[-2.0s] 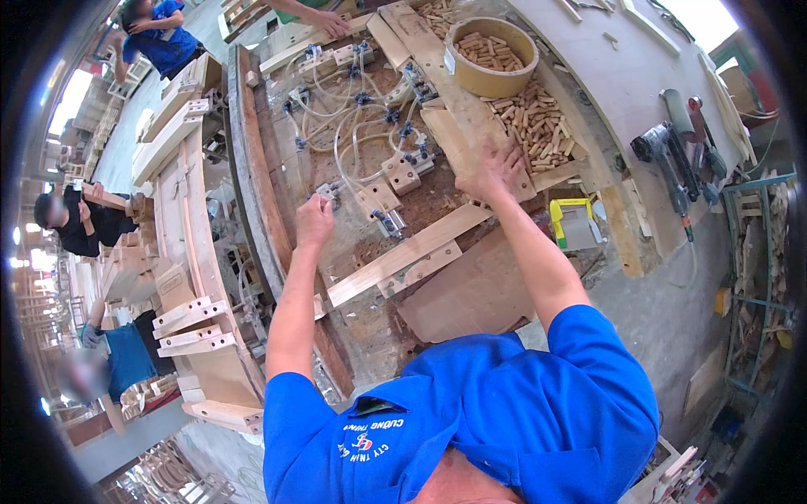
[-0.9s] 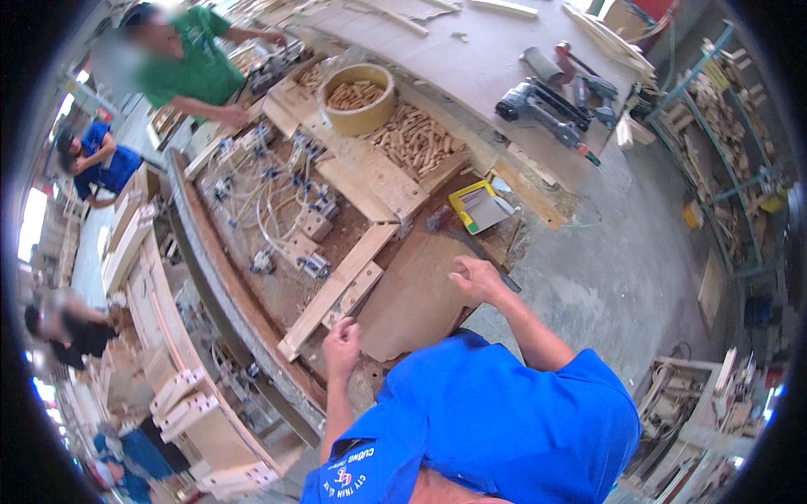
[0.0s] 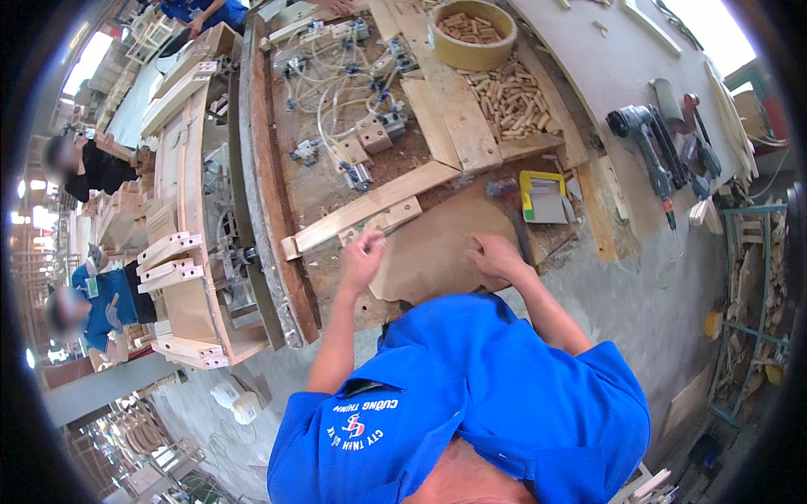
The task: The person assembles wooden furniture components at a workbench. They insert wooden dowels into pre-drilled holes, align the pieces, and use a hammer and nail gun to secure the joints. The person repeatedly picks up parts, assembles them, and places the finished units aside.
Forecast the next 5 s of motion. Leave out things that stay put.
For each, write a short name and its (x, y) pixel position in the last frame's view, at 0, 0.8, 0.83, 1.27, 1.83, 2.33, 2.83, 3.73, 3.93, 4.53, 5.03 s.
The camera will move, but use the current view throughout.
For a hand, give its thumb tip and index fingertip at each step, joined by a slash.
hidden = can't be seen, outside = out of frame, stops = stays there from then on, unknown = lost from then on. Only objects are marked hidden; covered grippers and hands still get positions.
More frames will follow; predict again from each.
red-headed hammer: (514, 218) (514, 218) (514, 218) (514, 218) (514, 218) (514, 218) (514, 218) (517, 214) (508, 197) (471, 143) (452, 198)
left hand: (383, 240)/(380, 233) (308, 158)/(305, 160) (308, 158)/(306, 160) (305, 155)/(303, 159) (303, 154)/(301, 157) (306, 161)/(304, 161) (306, 159)/(302, 158) (355, 223)/(350, 213) (362, 230)/(355, 218) (371, 229)/(363, 214) (370, 230)/(363, 215)
right hand: (469, 255)/(472, 238) (465, 243)/(471, 239) (464, 243)/(471, 239) (464, 238)/(471, 239) (409, 227)/(406, 180) (408, 226)/(405, 182) (406, 225)/(405, 179) (515, 226)/(523, 222) (505, 192)/(505, 196) (479, 153)/(480, 161) (465, 194)/(467, 203)

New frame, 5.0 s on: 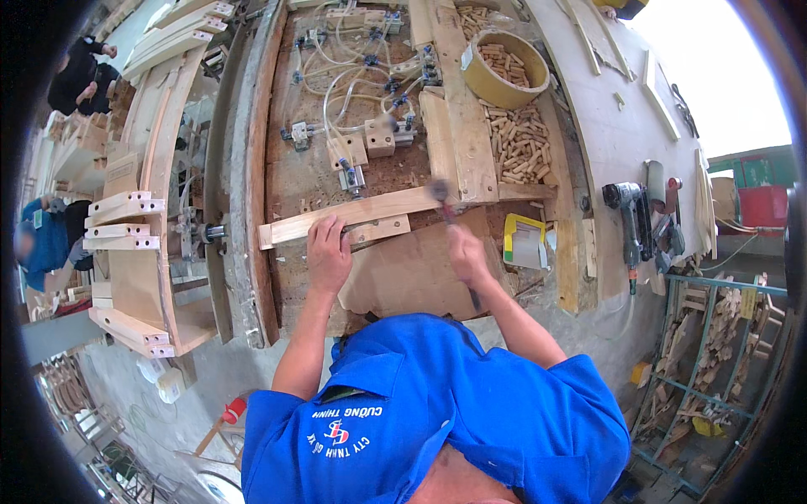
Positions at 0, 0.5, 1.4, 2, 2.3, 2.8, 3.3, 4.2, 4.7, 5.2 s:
red-headed hammer: (454, 232) (493, 254) (496, 261) stops
gray pneumatic nail gun: (629, 219) (629, 219) (547, 220) (474, 207) (473, 210) (606, 213) (629, 215) stops
left hand: (345, 238)/(342, 221) (344, 241)/(339, 224) (470, 247)/(470, 238) (451, 210)/(465, 212) (452, 214)/(466, 221) (409, 196)/(407, 187) (295, 141)/(287, 146) (323, 205)/(313, 214) stops
right hand: (456, 225)/(452, 233) (491, 257)/(502, 252) (546, 207)/(546, 216) (460, 193)/(464, 206) (458, 198)/(464, 212) (589, 198)/(596, 207) (620, 208)/(631, 190) (507, 272)/(521, 256) (509, 269)/(518, 260) (485, 267)/(489, 257)

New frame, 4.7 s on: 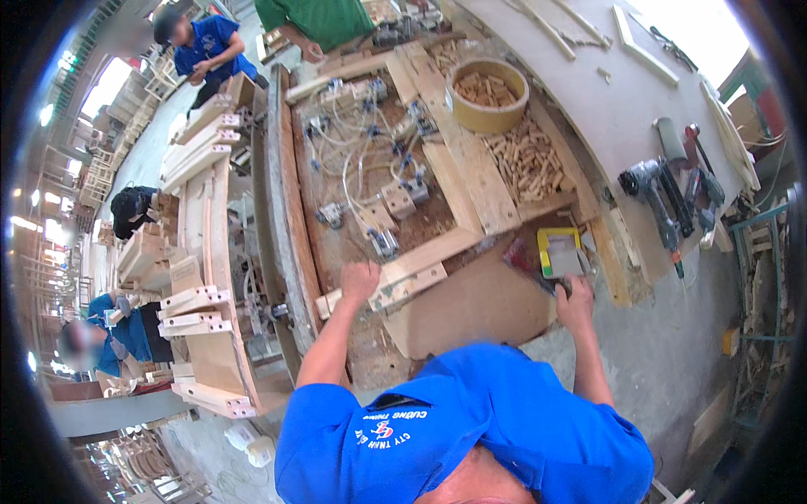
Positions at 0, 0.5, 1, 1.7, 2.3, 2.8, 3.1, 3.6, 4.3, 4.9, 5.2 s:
L-shaped wooden assembly: (422, 257) (422, 257) (422, 257) (420, 256) (497, 179) (535, 22) (568, 18) (563, 18) (562, 43) stops
long mitered wooden rail: hidden hidden hidden hidden hidden hidden hidden hidden (210, 418) (215, 409) (240, 407)
short mitered wooden rail: hidden hidden hidden hidden hidden hidden hidden hidden (207, 409) (215, 400) (235, 395)
left hand: (376, 261)/(371, 274) (378, 264)/(372, 277) (376, 263)/(372, 275) (371, 259)/(367, 271) (432, 232)/(440, 241) (421, 226)/(427, 233) (358, 275)/(364, 279) (367, 279)/(373, 283) (272, 365)/(273, 362) (220, 398)/(213, 385) (253, 400)/(234, 387)
right hand: (559, 286)/(567, 275) (536, 290)/(539, 279) (523, 295)/(526, 284) (521, 294)/(525, 284) (452, 297)/(453, 266) (555, 132)/(570, 131) (569, 66)/(581, 73) (567, 52)/(585, 49) (518, 281)/(518, 272) (495, 338)/(500, 322) (501, 337)/(508, 324)

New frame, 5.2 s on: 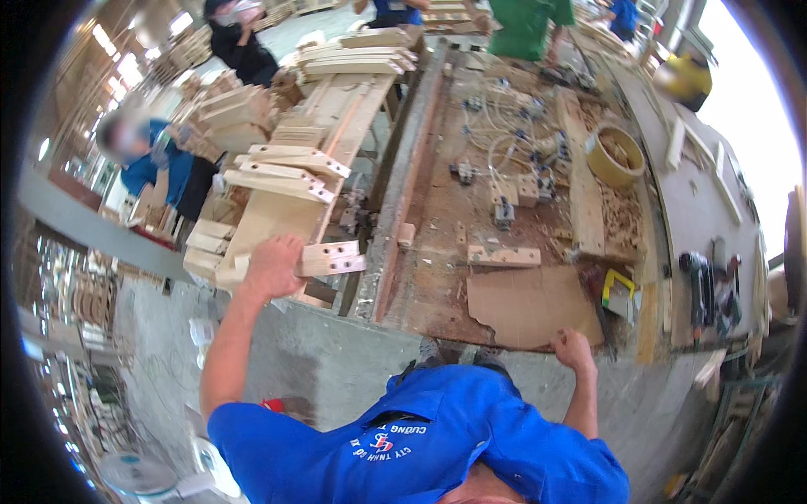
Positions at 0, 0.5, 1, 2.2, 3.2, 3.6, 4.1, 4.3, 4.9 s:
long mitered wooden rail: (303, 268) (514, 306) (517, 299) (509, 300) (506, 299) (512, 302) (518, 300) (517, 302) (497, 294)
short mitered wooden rail: (308, 253) (520, 295) (525, 292) (518, 293) (517, 291) (522, 294) (527, 291) (526, 293) (506, 285)
wooden dowel: hidden hidden hidden (550, 311) (549, 323) (544, 316) (545, 311) (546, 313) (531, 300)
wooden dowel: hidden hidden hidden hidden hidden (581, 291) (556, 310) (556, 311) (538, 300)
left hand: (308, 277)/(299, 252) (514, 315)/(518, 292) (519, 312)/(521, 290) (513, 314)/(519, 294) (509, 320)/(518, 298) (511, 317)/(517, 295) (517, 312)/(521, 291) (517, 313)/(521, 292) (495, 305)/(496, 283)
right hand: (553, 339)/(560, 333) (590, 310)/(596, 305) (613, 236)/(613, 228) (555, 311)/(557, 314) (624, 151)/(627, 146) (588, 286)/(588, 287) (559, 309)/(559, 312) (557, 308)/(558, 313) (586, 303)/(592, 296)

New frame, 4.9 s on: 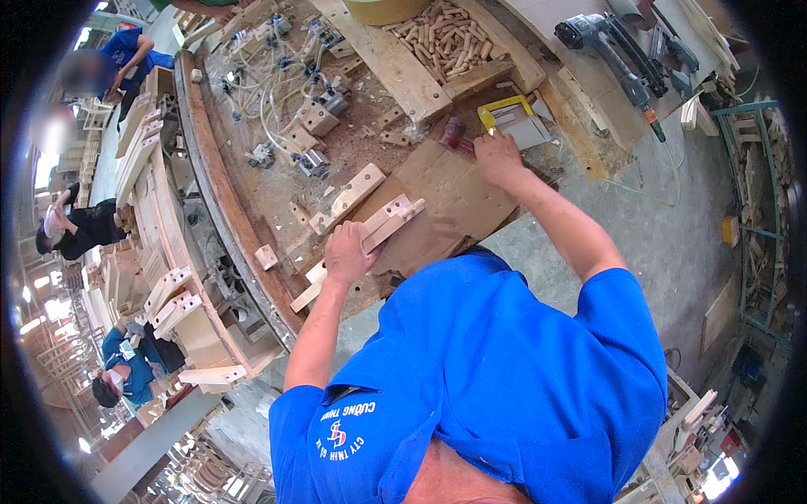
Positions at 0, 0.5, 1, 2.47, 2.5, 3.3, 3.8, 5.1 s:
red-headed hammer: (477, 151) (483, 228) (452, 259) (500, 186) (488, 188) (467, 205) (467, 205) (491, 180)
long mitered wooden rail: (362, 251) (361, 253) (361, 248) (361, 249) (353, 257) (331, 140) (303, 154) (383, 178)
short mitered wooden rail: (362, 234) (362, 235) (360, 232) (360, 232) (350, 239) (279, 214) (236, 200) (250, 149)
wooden dowel: (411, 210) (414, 210) (413, 209) (415, 205) (404, 208) (308, 152) (280, 167) hidden
wooden dowel: (419, 204) (422, 204) (421, 204) (422, 197) (410, 200) (306, 127) (271, 148) hidden
left hand: (381, 246)/(361, 231) (382, 245)/(363, 230) (384, 242)/(364, 227) (380, 244)/(364, 222) (377, 246)/(358, 225) (304, 230)/(283, 188) (259, 223)/(219, 190) (253, 164)/(245, 107)
right hand: (477, 160)/(479, 145) (479, 192)/(475, 206) (450, 238)/(450, 238) (488, 170)/(495, 158) (480, 172)/(487, 157) (321, 177)/(325, 126) (309, 188)/(305, 137) (481, 179)/(501, 165)

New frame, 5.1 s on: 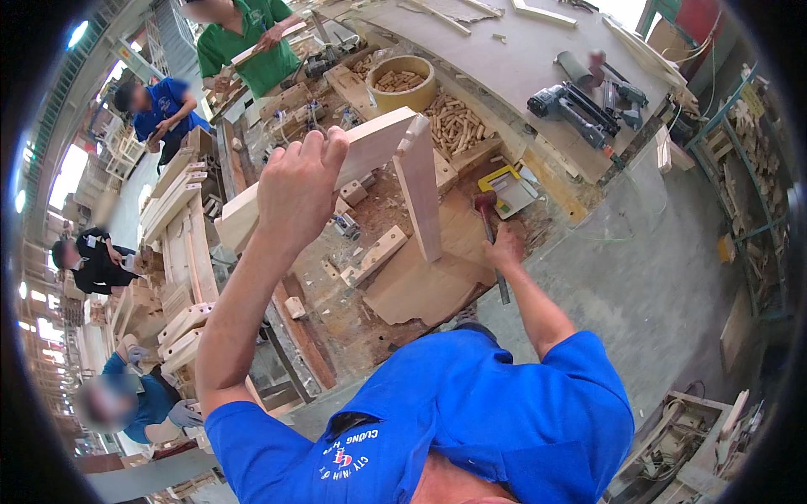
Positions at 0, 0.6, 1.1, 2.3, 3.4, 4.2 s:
red-headed hammer: (493, 237) (546, 87) (499, 78) (581, 68) (499, 224) (499, 224)
long mitered wooden rail: (420, 195) (411, 203) (414, 210) (409, 212) (364, 227) (366, 244)
short mitered wooden rail: (330, 166) (321, 170) (321, 175) (317, 176) (299, 145) (389, 164)
left hand: (326, 182)/(338, 134) (336, 161)/(342, 136) (357, 154)/(359, 136) (349, 160)/(350, 143) (316, 161)/(340, 136) (349, 280)/(336, 257)
right hand: (485, 238)/(500, 225) (554, 98)/(545, 113) (498, 59)/(500, 63) (555, 24)/(550, 48) (452, 231)/(453, 216) (392, 216)/(389, 225)

